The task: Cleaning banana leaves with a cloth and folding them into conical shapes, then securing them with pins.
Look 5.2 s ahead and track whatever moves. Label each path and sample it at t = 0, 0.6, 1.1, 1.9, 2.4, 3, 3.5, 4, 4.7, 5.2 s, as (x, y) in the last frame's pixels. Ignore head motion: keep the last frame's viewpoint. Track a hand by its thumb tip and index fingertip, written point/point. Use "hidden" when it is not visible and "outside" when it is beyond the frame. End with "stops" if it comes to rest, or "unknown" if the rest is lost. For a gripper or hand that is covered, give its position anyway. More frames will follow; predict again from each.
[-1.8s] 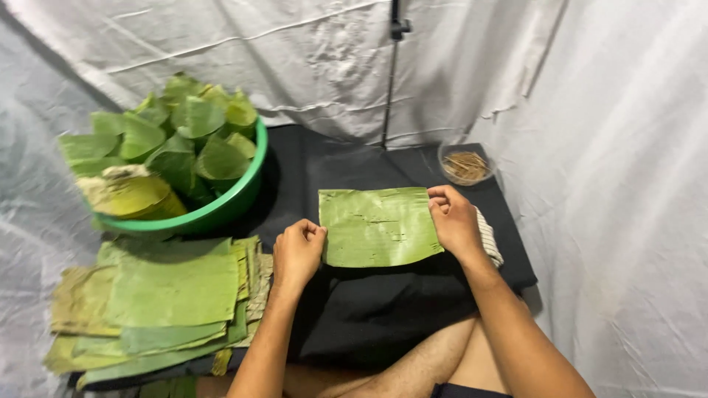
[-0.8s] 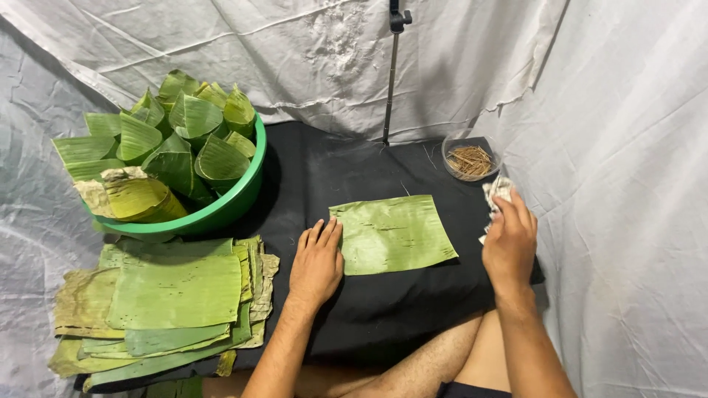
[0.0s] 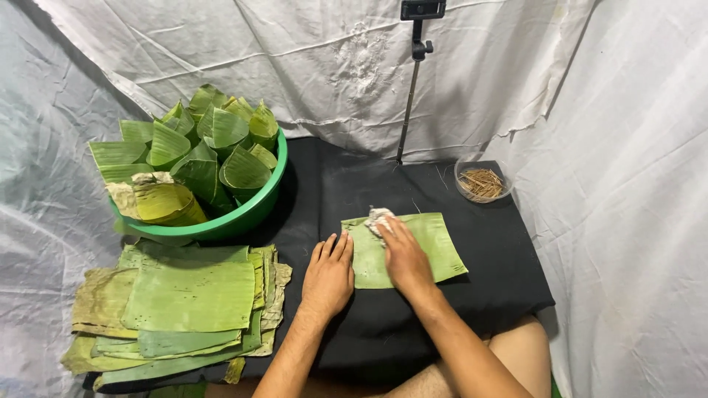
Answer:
white checkered cloth: (384, 226) (450, 226) (352, 240) (438, 234) (419, 210) (384, 253) (464, 247) (387, 236) (424, 258) (470, 249)
left hand: (348, 265)/(351, 239) (348, 268)/(349, 240) (350, 275)/(346, 249) (348, 275)/(342, 246) (351, 277)/(342, 247) (350, 275)/(342, 246) (351, 276)/(343, 246) (354, 279)/(347, 249) stops
right hand: (390, 247)/(376, 226) (456, 238)/(445, 228) (351, 262)/(349, 244) (442, 259)/(435, 236) (427, 236)/(423, 213) (391, 279)/(384, 254) (471, 273)/(462, 246) (398, 269)/(384, 239) (432, 287)/(423, 259) (485, 271)/(473, 250)

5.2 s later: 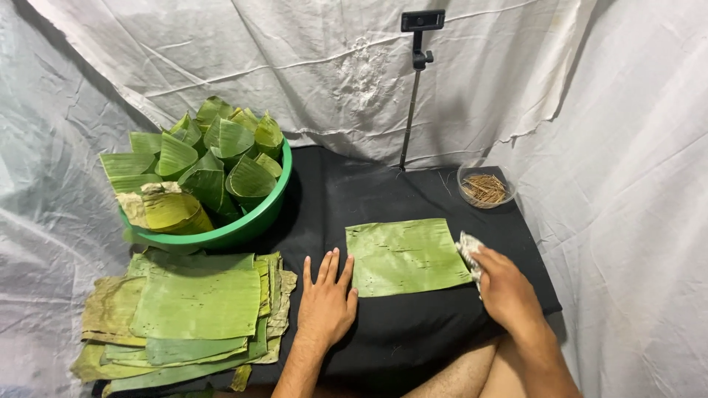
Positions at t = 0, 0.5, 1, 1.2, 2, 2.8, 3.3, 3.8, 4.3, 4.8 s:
white checkered cloth: (471, 254) (358, 282) (434, 267) (458, 264) (353, 251) (444, 242) (451, 207) (368, 241) (437, 230) (487, 224)
right hand: (486, 276)/(475, 255) (374, 312)/(358, 279) (448, 296)/(434, 266) (470, 293)/(456, 264) (356, 276)/(352, 251) (447, 265)/(441, 241) (447, 233)/(440, 210) (371, 267)/(363, 245) (435, 256)/(426, 234) (481, 254)/(474, 228)

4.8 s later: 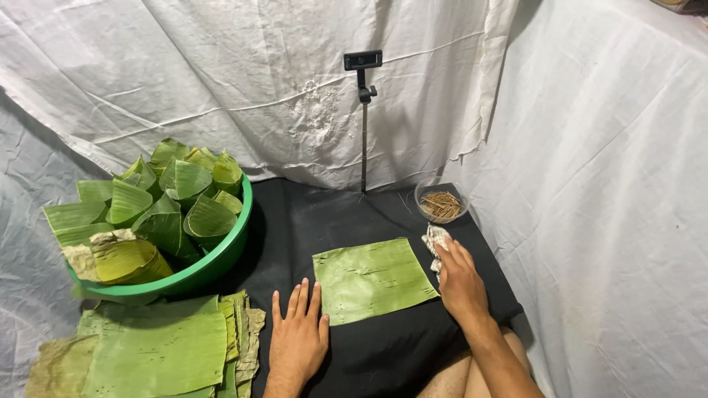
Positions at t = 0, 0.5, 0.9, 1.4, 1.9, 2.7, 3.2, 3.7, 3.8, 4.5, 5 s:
green banana leaf piece: (372, 280) (372, 280) (377, 284) (367, 277) (351, 258) (361, 282) stops
white checkered cloth: (437, 243) (462, 262) (462, 262) (462, 262) (462, 262) (439, 257) (334, 253) (338, 255) (354, 251) (386, 225) (311, 282)
left hand: (326, 318)/(313, 286) (322, 287)/(310, 257) (325, 271)/(321, 263) (315, 258)/(313, 256) (307, 305)/(312, 291) (322, 307)/(313, 281) (319, 310)/(310, 284) (316, 311)/(307, 284) (317, 311)/(307, 285) (317, 310)/(310, 284) (317, 321)/(308, 295)
right hand: (446, 269)/(437, 245) (416, 254)/(414, 237) (396, 250)/(393, 234) (409, 245)/(401, 242) (417, 264)/(404, 249) (448, 275)/(440, 253) (356, 272)/(338, 251) (354, 279)/(340, 258) (368, 274)/(356, 254) (399, 243)/(390, 227) (327, 303)/(316, 280)

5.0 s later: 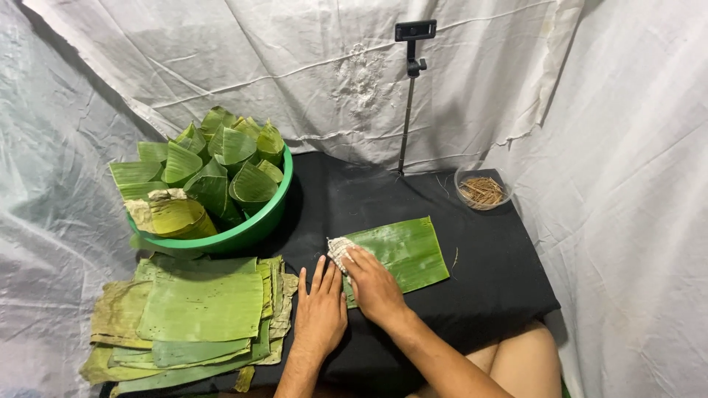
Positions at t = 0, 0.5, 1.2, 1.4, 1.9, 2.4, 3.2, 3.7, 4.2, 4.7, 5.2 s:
white checkered cloth: (343, 255) (398, 238) (405, 222) (348, 263) (387, 252) (437, 238) (345, 278) (388, 263) (441, 249) (355, 279) (385, 274)
left hand: (343, 296)/(336, 271) (344, 297)/(335, 269) (346, 302)/(337, 274) (346, 303)/(338, 282) (345, 305)/(336, 278) (345, 306)/(337, 277) (345, 307)/(341, 284) (344, 307)/(336, 277) (345, 307)/(337, 278) (346, 312)/(340, 292) (346, 313)/(339, 285)
right hand: (354, 280)/(344, 256) (406, 262)/(397, 242) (414, 247)/(404, 227) (362, 288)/(348, 267) (397, 277)/(386, 257) (447, 264)/(437, 242) (355, 307)/(346, 280) (404, 291)/(391, 265) (454, 276)/(441, 251) (378, 307)/(355, 283) (402, 306)/(385, 278)

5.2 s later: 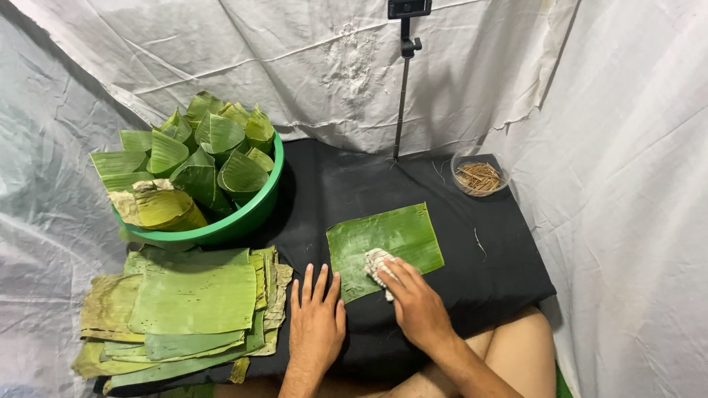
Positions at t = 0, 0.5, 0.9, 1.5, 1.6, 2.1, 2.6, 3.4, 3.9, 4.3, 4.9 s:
white checkered cloth: (381, 268) (429, 250) (423, 214) (346, 224) (358, 219) (411, 206) (420, 195) (375, 237) (429, 222) (471, 228) (486, 241)
left hand: (342, 305)/(334, 277) (342, 304)/(335, 276) (338, 274)/(330, 253) (332, 259)/(329, 237) (332, 259)/(328, 236) (333, 259)/(329, 235) (333, 261)/(330, 236) (335, 278)/(326, 250) (335, 277)/(326, 249) (334, 279)/(326, 249) (331, 240)/(330, 221)
right hand: (398, 297)/(380, 269) (443, 278)/(429, 252) (436, 244)/(423, 219) (362, 248)/(344, 229) (373, 244)/(357, 225) (419, 228)/(408, 211) (426, 217)/(419, 200) (388, 261)/(378, 238) (440, 248)/(429, 224) (477, 253)/(469, 229) (430, 213)/(424, 201)

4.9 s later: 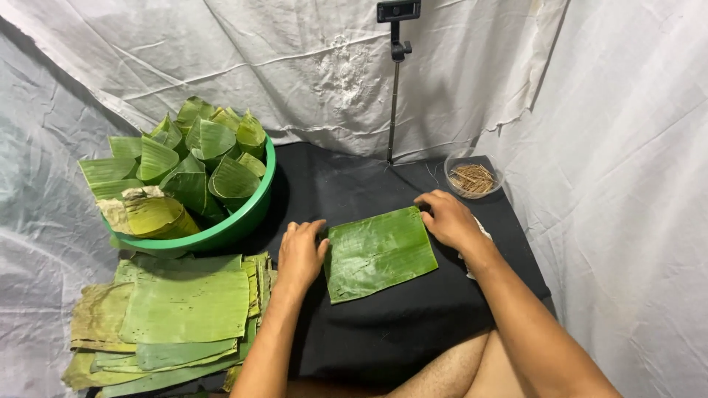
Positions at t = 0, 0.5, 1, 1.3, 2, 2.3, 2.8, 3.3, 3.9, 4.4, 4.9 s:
green banana leaf piece: (381, 252) (373, 235) (370, 231) (375, 253) (376, 259) (382, 255) (368, 256) (368, 268) (368, 266) (368, 253) (365, 250)
left hand: (325, 244)/(324, 225) (317, 222)/(319, 218) (323, 270)/(330, 266) (335, 302)/(333, 293) (381, 242)/(376, 219) (386, 235)/(381, 227) (343, 245)/(338, 229) (341, 258)/(358, 232) (340, 247)/(350, 228) (338, 249)/(346, 225) (336, 245)/(341, 232)
right hand: (424, 217)/(418, 204) (421, 199)/(417, 196) (441, 242)/(429, 235) (445, 274)/(433, 264) (439, 273)/(437, 257) (442, 257)/(438, 242) (400, 221)/(398, 206) (380, 227)/(375, 228) (370, 242)/(367, 230) (376, 234)/(371, 225) (381, 241)/(375, 237)

